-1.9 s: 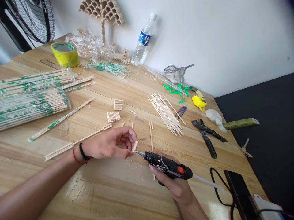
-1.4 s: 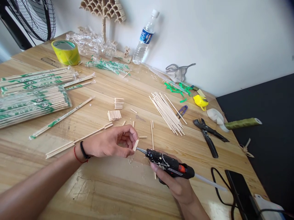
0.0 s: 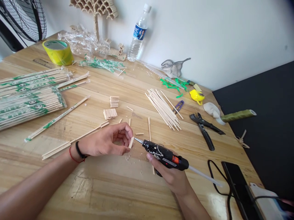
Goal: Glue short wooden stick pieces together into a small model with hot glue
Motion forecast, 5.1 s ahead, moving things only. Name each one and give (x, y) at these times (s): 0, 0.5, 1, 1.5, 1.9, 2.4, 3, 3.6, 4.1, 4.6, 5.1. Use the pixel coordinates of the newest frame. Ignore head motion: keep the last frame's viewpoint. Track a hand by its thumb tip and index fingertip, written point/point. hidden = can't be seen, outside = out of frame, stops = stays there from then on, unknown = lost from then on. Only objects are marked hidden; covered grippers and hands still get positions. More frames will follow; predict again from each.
black hot glue gun: (164, 156) (163, 150) (136, 151) (169, 159) (162, 159) (161, 158) (159, 157) (169, 150) (175, 171) (176, 174) (176, 174)
small panel of glued short sticks: (131, 142) (129, 137) (127, 135) (133, 148) (135, 151) (135, 150) (135, 150) (133, 159) (116, 196) (118, 194) (118, 191)
short wooden stick piece: hidden (131, 149) (131, 149) (141, 151) (137, 151) (138, 151) (138, 151) hidden hidden hidden hidden
long wooden stick: (151, 141) (151, 141) (151, 141) (151, 141) (151, 141) (151, 141) (144, 127) (145, 136) stops
left hand: (131, 152)/(131, 141) (130, 147)/(128, 137) (129, 144)/(127, 132) (135, 159)/(132, 146) (141, 163)/(135, 150) (136, 159)/(135, 148) (136, 158)/(136, 148) (130, 164)/(135, 155) (111, 202)/(119, 194) (116, 198)/(119, 197) (117, 196)/(116, 198)
right hand: (147, 153)/(150, 162) (146, 146)/(150, 148) (131, 151)/(135, 150) (141, 155)/(145, 143) (136, 155)/(142, 145) (136, 156)/(143, 145) (137, 156)/(144, 146) (158, 149)/(162, 148) (181, 179)/(178, 170) (125, 196)/(120, 193) (123, 196)/(119, 187)

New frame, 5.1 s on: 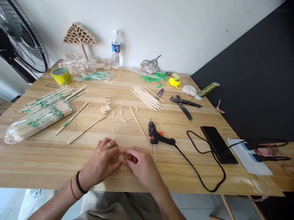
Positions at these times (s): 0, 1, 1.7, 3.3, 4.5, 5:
black hot glue gun: (157, 136) (157, 136) (157, 136) (145, 127) (140, 135) (139, 130)
small panel of glued short sticks: (121, 156) (120, 157) (121, 156) (113, 123) stops
left hand: (121, 158)/(119, 159) (119, 157)/(121, 155) (119, 160)/(122, 153) (110, 124)/(112, 124) (112, 125)/(113, 125) (113, 125)/(113, 126)
right hand: (126, 160)/(121, 154) (124, 161)/(121, 153) (133, 159)/(128, 152) (134, 128)/(133, 132) (130, 138)/(132, 131) (130, 130)/(131, 132)

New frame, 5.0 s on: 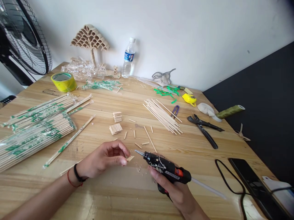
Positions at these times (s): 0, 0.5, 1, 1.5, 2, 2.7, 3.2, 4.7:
black hot glue gun: (165, 169) (143, 134) (127, 110) (128, 106) (132, 114) (140, 112) (143, 111) (143, 109)
small panel of glued short sticks: (130, 158) (130, 164) (132, 169) (131, 169) (130, 167) stops
miniature wooden stick chair: (117, 117) (117, 117) (117, 117) (115, 118) (109, 122) (113, 122) (114, 121) (128, 114)
left hand: (129, 162)/(127, 158) (134, 169)/(129, 163) (135, 177)/(131, 170) (134, 176)/(130, 169) (134, 175)/(130, 165) (134, 172)/(129, 163) (134, 171)/(129, 163) (131, 169)/(128, 161)

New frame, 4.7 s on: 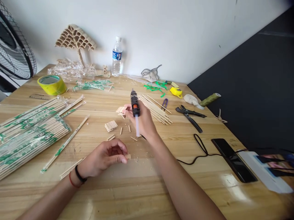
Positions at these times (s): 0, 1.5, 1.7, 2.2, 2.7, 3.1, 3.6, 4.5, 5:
black hot glue gun: (135, 105) (159, 148) (154, 152) (153, 154) (154, 153) (154, 152) (155, 152) (155, 152) (156, 150)
small panel of glued short sticks: (128, 156) (126, 144) (126, 145) (127, 146) (126, 145) stops
miniature wooden stick chair: (121, 111) (118, 117) stops
left hand: (130, 160)/(126, 155) (124, 148)/(125, 141) stops
right hand: (123, 110)/(126, 107) (148, 153)/(146, 155) (144, 158)/(143, 160) (142, 159)/(138, 158) (143, 158)/(138, 158) (142, 157)/(143, 163) (143, 156)/(143, 162) (144, 155)/(142, 158) (144, 154)/(144, 157)

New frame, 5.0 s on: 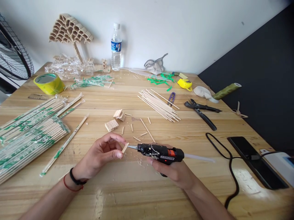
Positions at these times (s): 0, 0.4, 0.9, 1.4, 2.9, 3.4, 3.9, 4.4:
black hot glue gun: (160, 153) (161, 152) (163, 152) (156, 142) (140, 133) (141, 135) (141, 136) (155, 129)
small panel of glued short sticks: (125, 148) (125, 148) (125, 148) (126, 150) (130, 157) stops
short wooden stick piece: (136, 139) (136, 139) (136, 139) (136, 139) hidden (134, 142) (131, 144) (131, 144)
left hand: (124, 154)/(125, 143) (124, 154)/(125, 143) (124, 154)/(126, 143) (124, 153)/(126, 147) (131, 164)/(129, 156) (131, 164)/(129, 155) (131, 163)/(129, 156) (130, 161)/(129, 155)
right hand: (146, 158)/(147, 161) (148, 157)/(149, 160) (150, 155)/(150, 158) (147, 143)/(148, 142) (136, 140)/(136, 137) (138, 146)/(134, 138) (136, 146)/(136, 139) (145, 140)/(146, 133)

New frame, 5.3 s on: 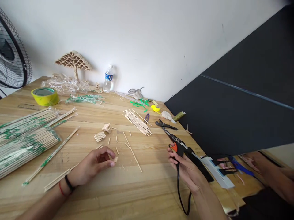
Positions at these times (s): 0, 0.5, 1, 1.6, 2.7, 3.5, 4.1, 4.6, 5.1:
black hot glue gun: (179, 146) (168, 142) stops
small panel of glued short sticks: (115, 159) (116, 159) (115, 160) (115, 159) (116, 157) (116, 159) (115, 160) (114, 175) (114, 174)
short wooden stick piece: (117, 150) (117, 150) (117, 151) (118, 148) (120, 154) (119, 157) hidden hidden hidden
left hand: (116, 162)/(115, 160) (117, 162)/(115, 160) (116, 163)/(115, 158) (116, 161)/(115, 157) (117, 161)/(117, 154) (115, 162)/(116, 156) (113, 164)/(117, 157) (112, 179)/(115, 173) (111, 177)/(115, 174)
right hand: (172, 152)/(173, 145) (168, 146)/(172, 148) (120, 156)/(115, 150) (120, 153)/(116, 147) (118, 161)/(116, 152) (117, 163)/(117, 155) (118, 164)/(117, 154) (121, 173)/(120, 169) (117, 180)/(118, 175)

